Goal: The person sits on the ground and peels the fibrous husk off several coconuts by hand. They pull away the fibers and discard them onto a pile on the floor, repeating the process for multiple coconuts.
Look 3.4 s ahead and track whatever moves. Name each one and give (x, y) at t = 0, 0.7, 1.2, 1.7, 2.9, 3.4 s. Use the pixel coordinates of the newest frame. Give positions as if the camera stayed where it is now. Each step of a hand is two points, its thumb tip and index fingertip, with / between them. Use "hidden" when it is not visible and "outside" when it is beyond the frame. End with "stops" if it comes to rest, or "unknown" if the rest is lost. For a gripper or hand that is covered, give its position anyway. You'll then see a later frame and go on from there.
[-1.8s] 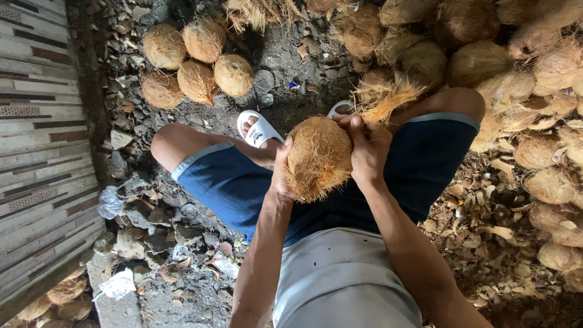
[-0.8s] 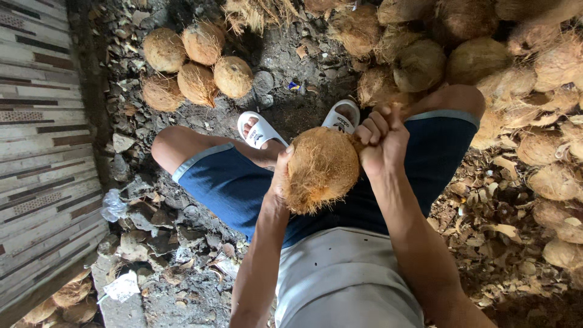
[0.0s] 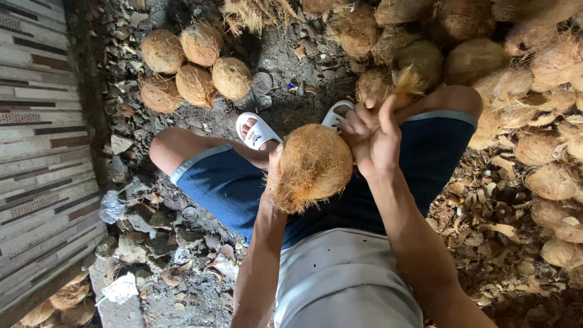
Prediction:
long bunch of husk fibers: (401, 93) (408, 109) (405, 107) (422, 100) (417, 103) (413, 107)
left hand: (294, 133)/(324, 144) (285, 144)/(310, 148) (265, 150)/(288, 151) (261, 153)/(283, 151) (259, 170)/(277, 164) (256, 174)/(272, 168)
right hand: (392, 102)/(372, 111) (396, 106)/(375, 117) (394, 109)/(385, 137) (396, 110)/(379, 140) (380, 117)/(365, 119) (398, 113)/(380, 129)

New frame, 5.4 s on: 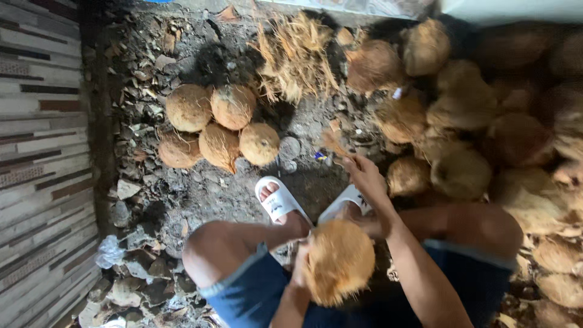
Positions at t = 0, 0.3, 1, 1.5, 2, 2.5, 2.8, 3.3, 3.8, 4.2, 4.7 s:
hairy brown coconut: (339, 261) (338, 259) (336, 254) (335, 251) (350, 263) (375, 287) (356, 272) (358, 285) stops
long bunch of husk fibers: (334, 144) (321, 77) (310, 38) (319, 46) hidden hidden hidden hidden hidden hidden hidden
right hand: (346, 164)/(348, 176) (329, 97)/(324, 114) (294, 63)/(315, 48) (330, 154)/(322, 144) (403, 265)/(371, 230) (429, 297)/(402, 296) outside/(427, 317) outside outside outside outside

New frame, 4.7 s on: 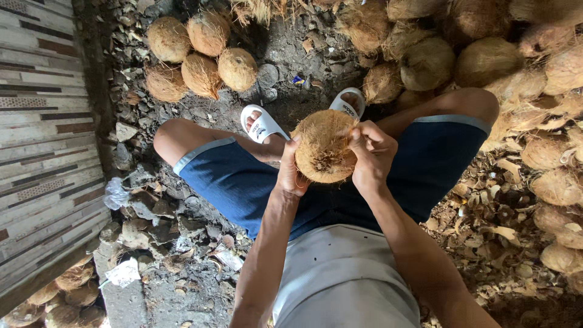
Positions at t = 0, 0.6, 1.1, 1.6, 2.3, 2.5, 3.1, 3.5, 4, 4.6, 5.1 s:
tuft of husk fibers: hidden (346, 142) (350, 139) (352, 136) (352, 139) (353, 130) (354, 132) (358, 129) (375, 111) (357, 141) (366, 131)
right hand: (352, 134)/(346, 146) (338, 146)/(338, 137) (342, 148)/(341, 133) (357, 134)/(354, 144) (340, 153)/(344, 138) (343, 140)/(347, 143) (346, 145)/(345, 126) (347, 145)/(350, 140) (362, 122)/(367, 117) (339, 150)/(339, 136) (360, 127)/(352, 132)

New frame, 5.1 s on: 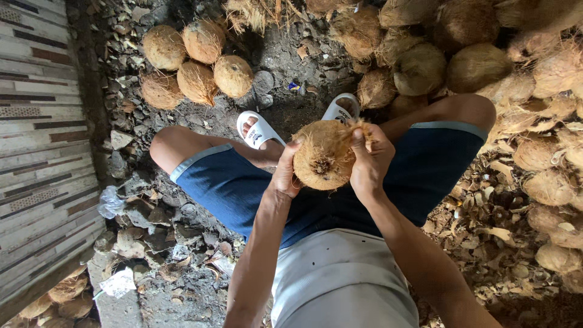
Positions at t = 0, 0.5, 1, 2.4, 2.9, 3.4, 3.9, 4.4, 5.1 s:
hairy brown coconut: (325, 155) (325, 153) (323, 153) (325, 157) (323, 157) (320, 160) (323, 162) (321, 166) (312, 167)
tuft of husk fibers: (362, 135) (374, 129) (368, 123) (399, 118) (378, 98) (393, 113) (378, 93) (398, 98) (397, 97)
left hand: (305, 140)/(316, 142) (305, 138)/(318, 140) (300, 137)/(312, 139) (303, 143)/(315, 144) (300, 144)/(311, 145) (302, 144)/(310, 143) (304, 147)/(312, 147) (298, 154)/(315, 149) (284, 149)/(308, 146)
right hand: (356, 132)/(347, 136) (390, 122)/(376, 129) (370, 139)/(375, 110) (401, 119)/(393, 120) (373, 112)/(365, 115) (397, 118)/(390, 115) (386, 108)/(374, 101) (403, 108)/(402, 96) (394, 104)/(393, 95)

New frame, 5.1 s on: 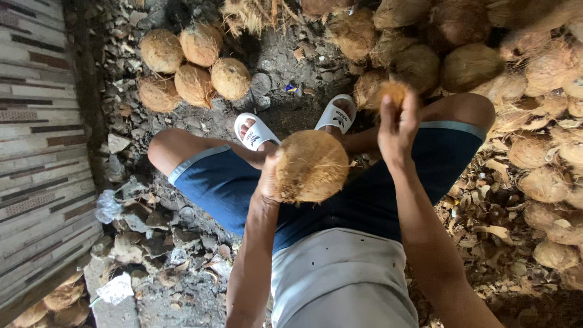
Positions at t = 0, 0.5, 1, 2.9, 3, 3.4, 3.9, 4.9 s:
hairy brown coconut: (310, 166) (302, 152) (302, 148) hidden (311, 169) (309, 170) (299, 126) (321, 123)
tuft of husk fibers: (392, 94) (351, 117) (342, 115) outside outside outside hidden hidden
left hand: (282, 148)/(306, 146) (272, 135)/(290, 134) (277, 135)/(291, 139) unknown
right hand: (389, 101)/(388, 92) (338, 120)/(337, 108) (329, 116)/(326, 109) outside (239, 6)/outside outside (321, 61)/(291, 78) (365, 125)/(337, 113)

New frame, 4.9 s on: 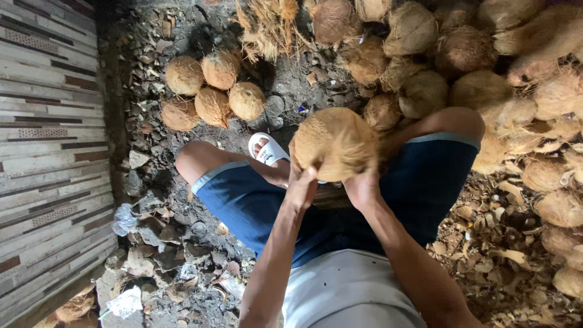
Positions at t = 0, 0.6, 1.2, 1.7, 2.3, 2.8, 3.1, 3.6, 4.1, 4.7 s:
hairy brown coconut: (334, 144) (323, 165) (334, 164) (336, 166) (330, 163) (334, 167) (331, 166) (332, 168) (326, 164) (332, 166)
small wisp of husk fibers: hidden hidden hidden hidden hidden hidden hidden hidden (354, 155) (373, 128)
left hand: (313, 175)/(301, 137) (289, 157)/(312, 153) (318, 156)/(316, 148) (318, 154)/(317, 155) (313, 159)/(319, 153) (318, 161)/(321, 155) (310, 160)/(317, 155) (311, 162)/(319, 158) (307, 161)/(315, 156) (316, 163)/(322, 156)
right hand: (376, 147)/(349, 135) (352, 191)/(356, 143) (344, 182)/(347, 158) (362, 159)/(355, 155) (350, 173)/(348, 157) (369, 152)/(360, 159) (363, 161)/(356, 146) (361, 150)/(349, 154) (355, 169)/(347, 146) (368, 132)/(357, 143)

